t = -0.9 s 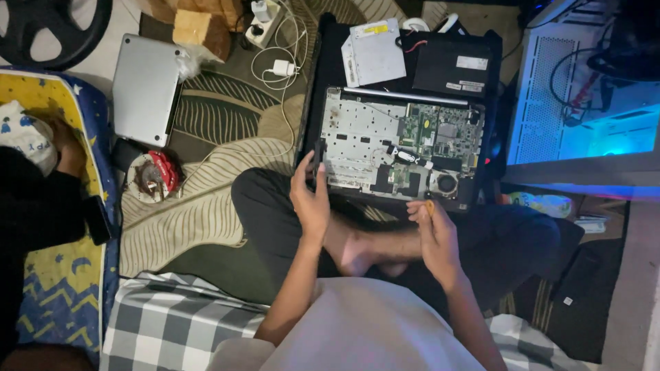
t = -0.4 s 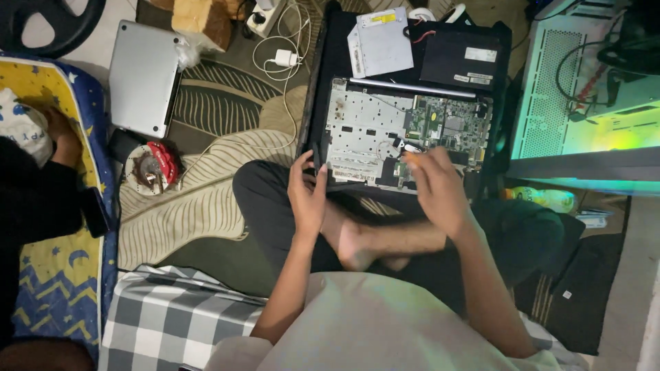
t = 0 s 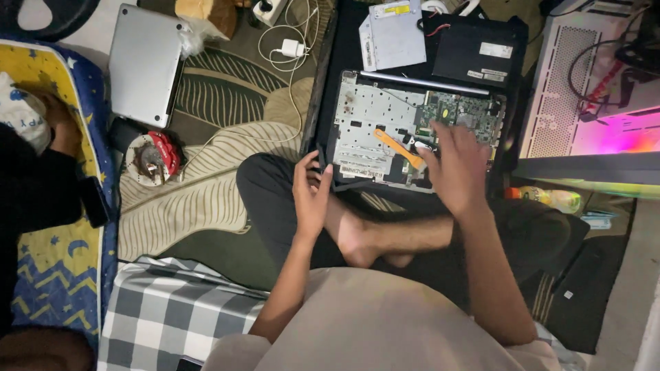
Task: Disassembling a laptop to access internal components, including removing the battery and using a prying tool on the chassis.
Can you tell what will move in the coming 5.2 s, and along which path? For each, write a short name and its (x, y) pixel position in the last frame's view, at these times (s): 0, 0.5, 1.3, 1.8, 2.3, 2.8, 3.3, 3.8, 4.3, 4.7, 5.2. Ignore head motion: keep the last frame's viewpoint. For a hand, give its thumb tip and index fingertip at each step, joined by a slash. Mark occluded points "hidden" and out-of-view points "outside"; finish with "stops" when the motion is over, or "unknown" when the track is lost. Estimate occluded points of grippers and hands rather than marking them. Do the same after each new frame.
black and white screwdriver: (424, 146) (421, 154) (396, 167) (384, 185) (383, 183) (384, 177) (385, 175) (388, 175) (390, 172) (417, 161) (396, 167)
left hand: (328, 169)/(315, 153) (336, 171)/(312, 147) (355, 185)/(312, 143) stops
right hand: (420, 149)/(433, 125) (411, 168)/(458, 131) (387, 177)/(412, 150) (377, 186)/(384, 170) (368, 191)/(387, 174) (367, 185)/(384, 160) (368, 189)/(385, 161) (374, 183)/(388, 159) (379, 183)/(396, 155) (398, 170)/(421, 140) (383, 175)/(391, 155)

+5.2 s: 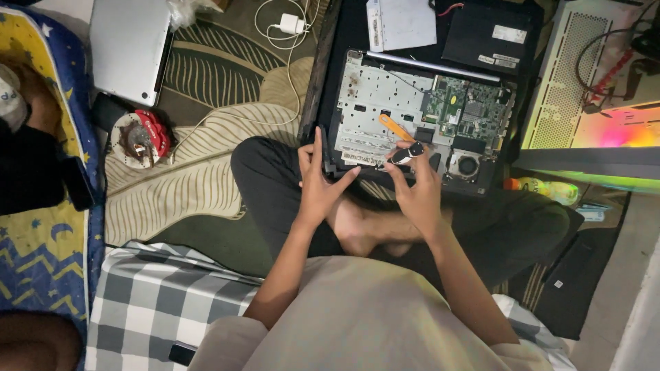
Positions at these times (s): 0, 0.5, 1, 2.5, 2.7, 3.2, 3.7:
black and white screwdriver: (403, 155) (397, 159) (399, 151) (392, 149) (403, 146) (410, 143) (456, 118)
black plastic laptop casing frame: (329, 166) (330, 166) (329, 166) (329, 166) (331, 165) (336, 159) (341, 152)
left hand: (357, 171)/(314, 127) (357, 171)/(314, 127) (357, 172)/(313, 128) (355, 170)/(310, 130) (358, 170)/(312, 133) (354, 159)/(314, 134) (363, 159)/(331, 124)
right hand: (389, 163)/(399, 142) (377, 167)/(397, 143) (385, 170)/(381, 167) (384, 172)/(384, 163) (385, 167)/(388, 163) (393, 161)/(395, 153) (419, 137)/(420, 131)

